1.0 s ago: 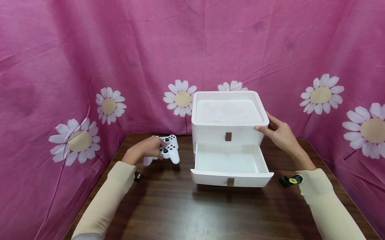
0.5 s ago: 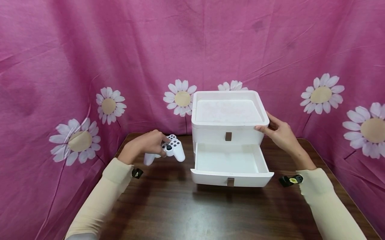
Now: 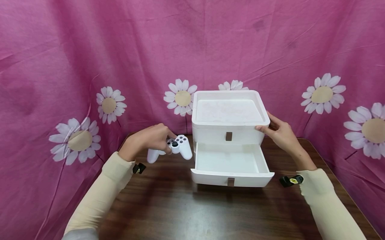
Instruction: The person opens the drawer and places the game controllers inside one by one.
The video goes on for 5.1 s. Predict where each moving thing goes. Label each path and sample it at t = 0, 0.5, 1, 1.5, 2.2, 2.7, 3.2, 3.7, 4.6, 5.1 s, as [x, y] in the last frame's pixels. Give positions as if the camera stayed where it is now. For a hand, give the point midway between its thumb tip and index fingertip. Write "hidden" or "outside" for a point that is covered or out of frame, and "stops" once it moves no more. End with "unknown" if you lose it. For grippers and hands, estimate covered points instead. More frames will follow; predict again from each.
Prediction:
white game controller: [170, 145] [179, 142] [191, 140] [207, 140] [218, 143] [227, 149] [229, 159] stops
left hand: [176, 149] [186, 145] [196, 144] [211, 144] [224, 145] [233, 151] [235, 160] [235, 162] [235, 162] [237, 154]

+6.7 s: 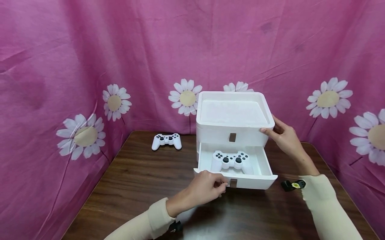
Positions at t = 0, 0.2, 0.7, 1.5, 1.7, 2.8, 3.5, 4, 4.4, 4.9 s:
white drawer with brown pull tab: [234, 181] [234, 181] [234, 181] [234, 181] [234, 180] [232, 158] [231, 151] stops
left hand: [232, 187] [230, 189] [237, 196] [244, 191] [244, 189] [241, 161] [239, 152] [239, 152] [233, 156] [227, 166]

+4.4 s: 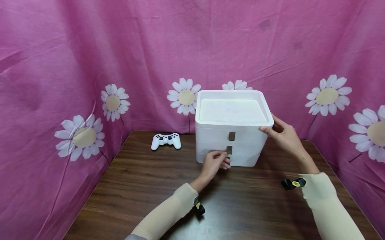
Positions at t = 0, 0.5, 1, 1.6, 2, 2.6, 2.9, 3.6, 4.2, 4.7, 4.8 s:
white drawer with brown pull tab: [231, 161] [231, 161] [228, 161] [228, 161] [229, 163] [229, 169] [230, 174] [230, 186] stops
left hand: [233, 155] [227, 165] [234, 163] [236, 162] [237, 166] [238, 173] [239, 178] [238, 191] [240, 195] [233, 195] [230, 194]

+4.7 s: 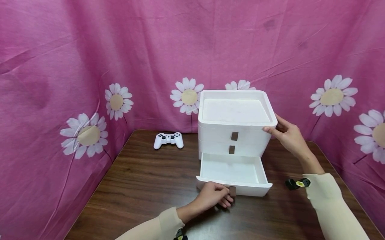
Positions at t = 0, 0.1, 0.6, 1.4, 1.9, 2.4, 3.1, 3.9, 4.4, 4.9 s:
left hand: [236, 195] [232, 194] [205, 165] [177, 131] [175, 134] [174, 138] [173, 142] [174, 143] [174, 144] [177, 145]

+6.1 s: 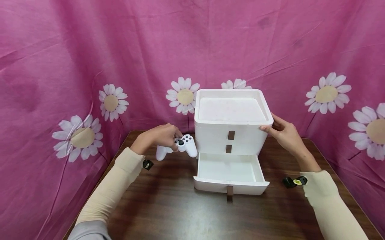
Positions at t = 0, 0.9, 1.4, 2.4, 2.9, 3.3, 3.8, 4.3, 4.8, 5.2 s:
white game controller: [176, 144] [200, 149] [214, 151] [226, 158] [230, 165] [231, 165] [230, 167] stops
left hand: [183, 146] [205, 152] [218, 153] [232, 158] [237, 166] [237, 166] [238, 170] stops

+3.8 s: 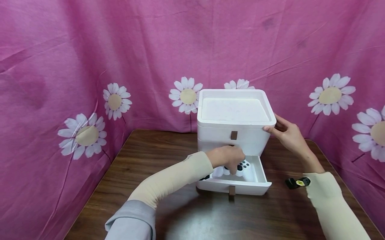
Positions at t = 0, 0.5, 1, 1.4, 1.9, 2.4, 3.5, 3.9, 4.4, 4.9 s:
left hand: [240, 170] [239, 171] [237, 172] [238, 172] [241, 170] [236, 170] [233, 202] [238, 201] [242, 197] [243, 195]

